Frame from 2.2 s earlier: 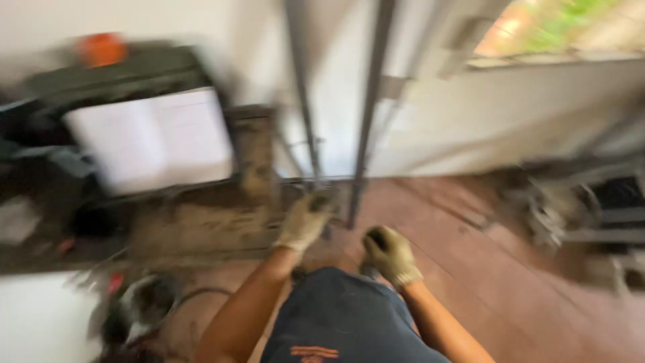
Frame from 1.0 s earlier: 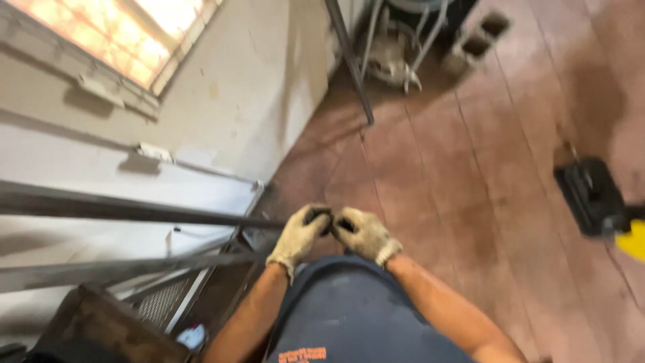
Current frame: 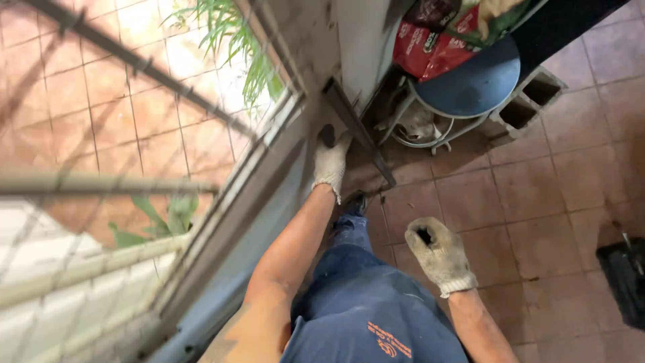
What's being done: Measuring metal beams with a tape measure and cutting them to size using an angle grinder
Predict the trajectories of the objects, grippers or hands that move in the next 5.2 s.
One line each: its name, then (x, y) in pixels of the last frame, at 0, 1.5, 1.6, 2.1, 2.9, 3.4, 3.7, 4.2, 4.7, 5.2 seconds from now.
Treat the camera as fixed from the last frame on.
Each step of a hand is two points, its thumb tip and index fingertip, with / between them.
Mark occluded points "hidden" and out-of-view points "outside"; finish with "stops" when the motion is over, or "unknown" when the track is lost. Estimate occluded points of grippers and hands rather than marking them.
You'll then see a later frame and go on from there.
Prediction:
shorter rectangular steel tube: (361, 135) (513, 321) (497, 341) outside outside (454, 140) (382, 97) (367, 101) (356, 98) (359, 95)
left hand: (353, 125)/(337, 130) outside outside outside (543, 359)/(550, 355) (458, 174)/(444, 166) (407, 110)/(397, 118) (385, 112)/(376, 112) (374, 107)/(364, 116) (411, 154)/(412, 161)
right hand: (411, 232)/(413, 226) outside outside outside outside (503, 255)/(518, 245) (446, 202)/(456, 187) (433, 183)/(441, 169) (406, 174)/(417, 164) (428, 185)/(428, 173)

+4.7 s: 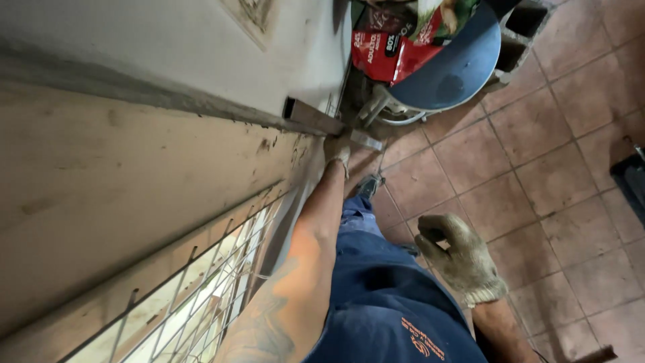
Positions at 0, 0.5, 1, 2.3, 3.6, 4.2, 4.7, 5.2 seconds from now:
left hand: (354, 123)/(346, 130) (408, 176)/(411, 181) outside outside outside outside outside outside
right hand: (412, 237)/(421, 219) (441, 258)/(437, 241) outside/(411, 353) outside outside outside outside outside

